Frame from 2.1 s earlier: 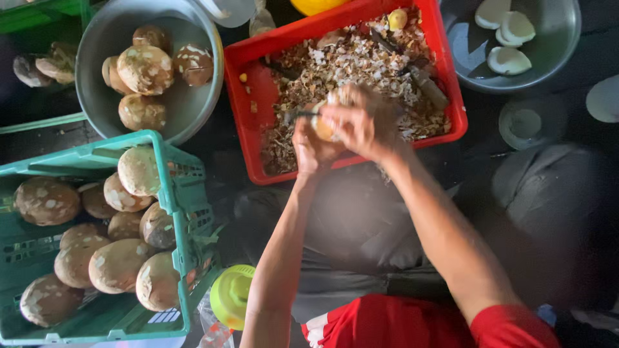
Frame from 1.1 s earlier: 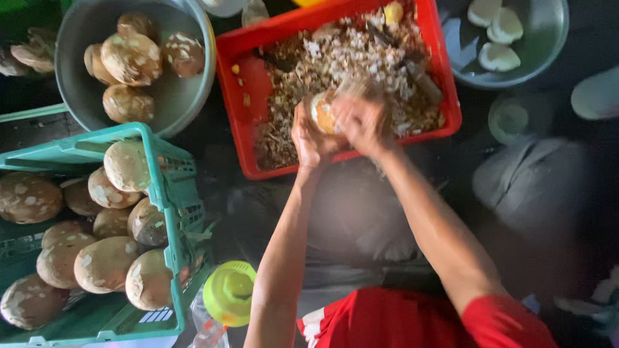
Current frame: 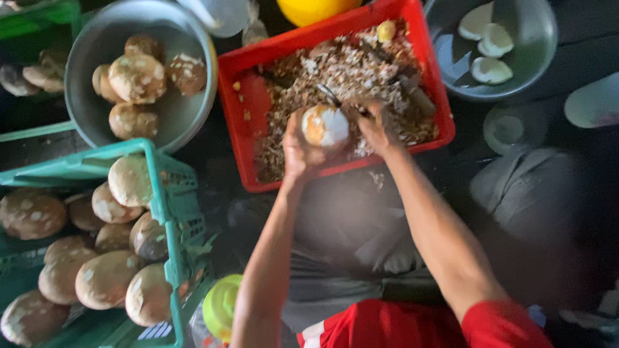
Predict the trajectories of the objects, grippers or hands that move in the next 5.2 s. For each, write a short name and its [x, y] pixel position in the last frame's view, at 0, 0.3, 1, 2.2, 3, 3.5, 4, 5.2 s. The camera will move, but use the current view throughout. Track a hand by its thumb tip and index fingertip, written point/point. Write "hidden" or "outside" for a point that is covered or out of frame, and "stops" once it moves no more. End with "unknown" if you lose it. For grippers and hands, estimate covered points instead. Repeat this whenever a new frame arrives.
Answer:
small dark peeler: [339, 101] [344, 101] hidden [303, 135] [323, 112] [334, 100] [342, 101] hidden
left hand: [297, 146]/[311, 108] [333, 150]/[308, 100] [341, 143]/[309, 115] [308, 138]/[312, 109] [351, 141]/[319, 110] [350, 146]/[321, 110] [345, 157]/[315, 111] [293, 132]/[309, 104]
right hand: [346, 108]/[343, 104] [355, 113]/[351, 107] [333, 125]/[328, 121] [327, 136]/[328, 127] [342, 115]/[343, 111] [343, 109]/[343, 107] [357, 108]/[355, 106] [316, 120]/[314, 116]

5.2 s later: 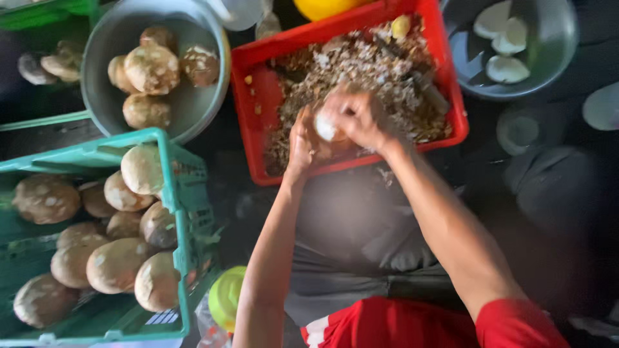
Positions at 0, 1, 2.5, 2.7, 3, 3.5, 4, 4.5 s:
peeled coconut: [331, 126] [335, 119] [342, 119] [342, 121] [343, 121] [343, 122] [342, 120] [342, 129]
small dark peeler: hidden hidden [364, 104] [362, 105] [344, 104] [353, 100] [354, 92] [353, 105]
left hand: [303, 127]/[320, 99] [348, 128]/[324, 105] [357, 136]/[314, 99] [354, 137]/[323, 95] [360, 134]/[322, 100] [362, 140]/[320, 103] [361, 137]/[317, 97] [363, 148]/[326, 100]
right hand: [326, 115]/[325, 111] [343, 116]/[341, 113] [343, 109]/[345, 112] [343, 110]/[342, 105] [352, 115]/[350, 112] [335, 106]/[335, 100] [367, 100]/[361, 98] [363, 110]/[359, 112]

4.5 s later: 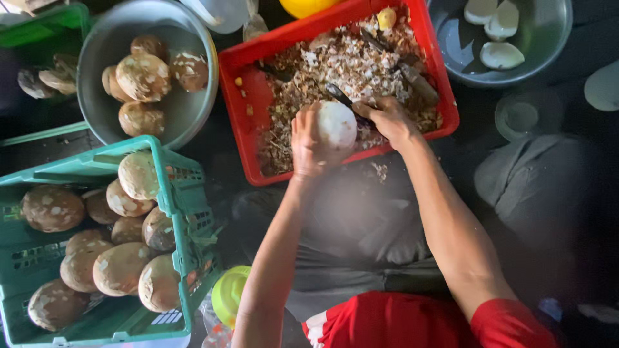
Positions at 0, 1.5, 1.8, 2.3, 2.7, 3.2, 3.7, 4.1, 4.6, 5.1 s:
small dark peeler: [345, 101] hidden [337, 95] [341, 101] [316, 114] [338, 104] [330, 110] [368, 106] [308, 129] [328, 112]
left hand: [357, 144]/[316, 98] [340, 135]/[307, 111] [343, 135]/[312, 111] [348, 147]/[321, 98] [337, 125]/[323, 95] [351, 131]/[318, 97] [358, 140]/[319, 103] [355, 125]/[311, 103] [355, 128]/[326, 98] [359, 129]/[320, 92]
right hand: [355, 105]/[352, 108] [335, 112]/[330, 110] [345, 106]/[344, 99] [354, 110]/[350, 113] [336, 113]/[338, 104] [352, 112]/[350, 109] [350, 118]/[350, 109] [364, 108]/[363, 103] [335, 130]/[334, 120] [345, 113]/[344, 108]

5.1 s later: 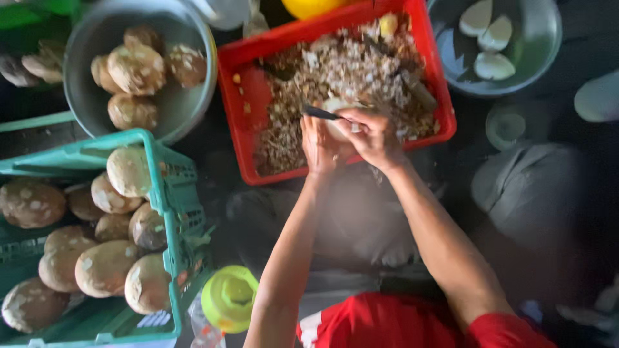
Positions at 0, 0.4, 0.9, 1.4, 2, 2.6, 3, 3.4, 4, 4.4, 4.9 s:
small dark peeler: [326, 114] [368, 115] [364, 100] [343, 96] [367, 93] [349, 99] [363, 93] [348, 106] [320, 114] [352, 100] [371, 89]
left hand: [356, 132]/[319, 94] [343, 132]/[317, 103] [358, 140]/[319, 100] [357, 140]/[321, 103] [354, 140]/[326, 92] [353, 132]/[322, 95] [353, 143]/[333, 96] [343, 147]/[322, 104] [327, 123]/[327, 97] [334, 122]/[324, 98] [347, 157]/[344, 99]
right hand: [343, 116]/[342, 111] [354, 116]/[354, 111] [350, 105]/[351, 102] [343, 112]/[340, 107] [374, 107]/[370, 103] [357, 112]/[352, 104] [374, 104]/[368, 103] [361, 117]/[358, 119] [340, 112]/[339, 106] [359, 117]/[355, 112] [376, 106]/[373, 101]

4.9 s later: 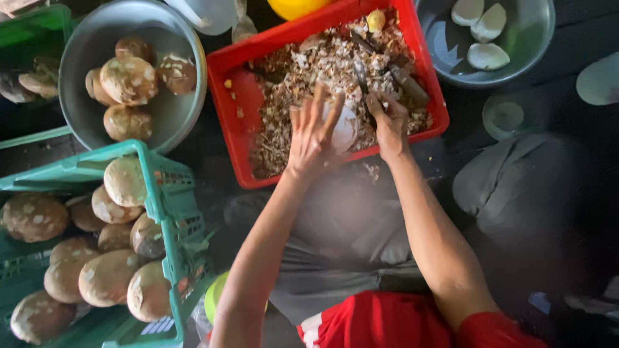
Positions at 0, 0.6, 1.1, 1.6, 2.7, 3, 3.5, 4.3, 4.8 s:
small dark peeler: [364, 85] [316, 101] [321, 108] [330, 99] [338, 89] [344, 89] [354, 89] [336, 90] [344, 94]
left hand: [344, 155]/[336, 97] [355, 136]/[317, 100] [358, 141]/[319, 103] [353, 129]/[314, 98] [357, 140]/[320, 100] [347, 126]/[320, 96] [356, 128]/[310, 104] [351, 134]/[319, 101] [352, 143]/[312, 99]
right hand: [370, 102]/[367, 97] [332, 109]/[331, 107] [338, 106]/[338, 103] [351, 108]/[353, 101] [349, 95]/[348, 92] [345, 98]/[344, 93] [367, 98]/[364, 101] [344, 99]/[346, 93] [356, 103]/[354, 93]

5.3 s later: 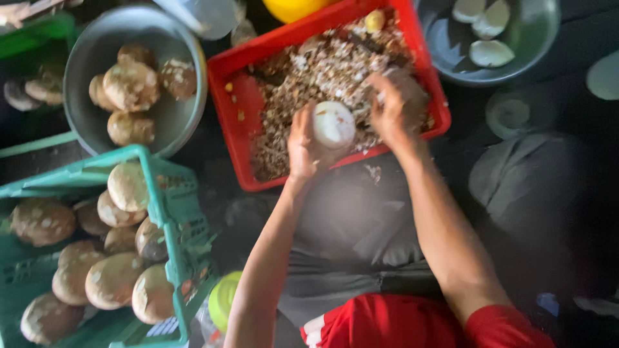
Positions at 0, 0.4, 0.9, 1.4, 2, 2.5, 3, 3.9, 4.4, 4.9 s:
peeled coconut: [333, 125] [326, 126] [326, 127] [325, 125] [322, 128] [318, 130] stops
small dark peeler: [374, 115] [398, 131] stops
large knife: [389, 64] [392, 65] [364, 88] [366, 119] [374, 107] [374, 138] [366, 124] [391, 149] [395, 93] [342, 136]
left hand: [353, 142]/[313, 97] [346, 151]/[307, 95] [339, 147]/[311, 100] [349, 152]/[300, 101] [343, 152]/[298, 103] [295, 49]/[338, 62] [377, 76]/[371, 44] [410, 62]/[427, 49] [305, 120]/[275, 88] [311, 85]/[284, 52]
right hand: [375, 93]/[373, 78] [398, 82]/[405, 58] [381, 120]/[379, 111] [383, 151]/[390, 129] [386, 139]/[389, 123] [409, 160]/[388, 156] [386, 181]/[374, 173] [393, 175]/[381, 167] [411, 130]/[400, 117] [365, 152]/[364, 135]

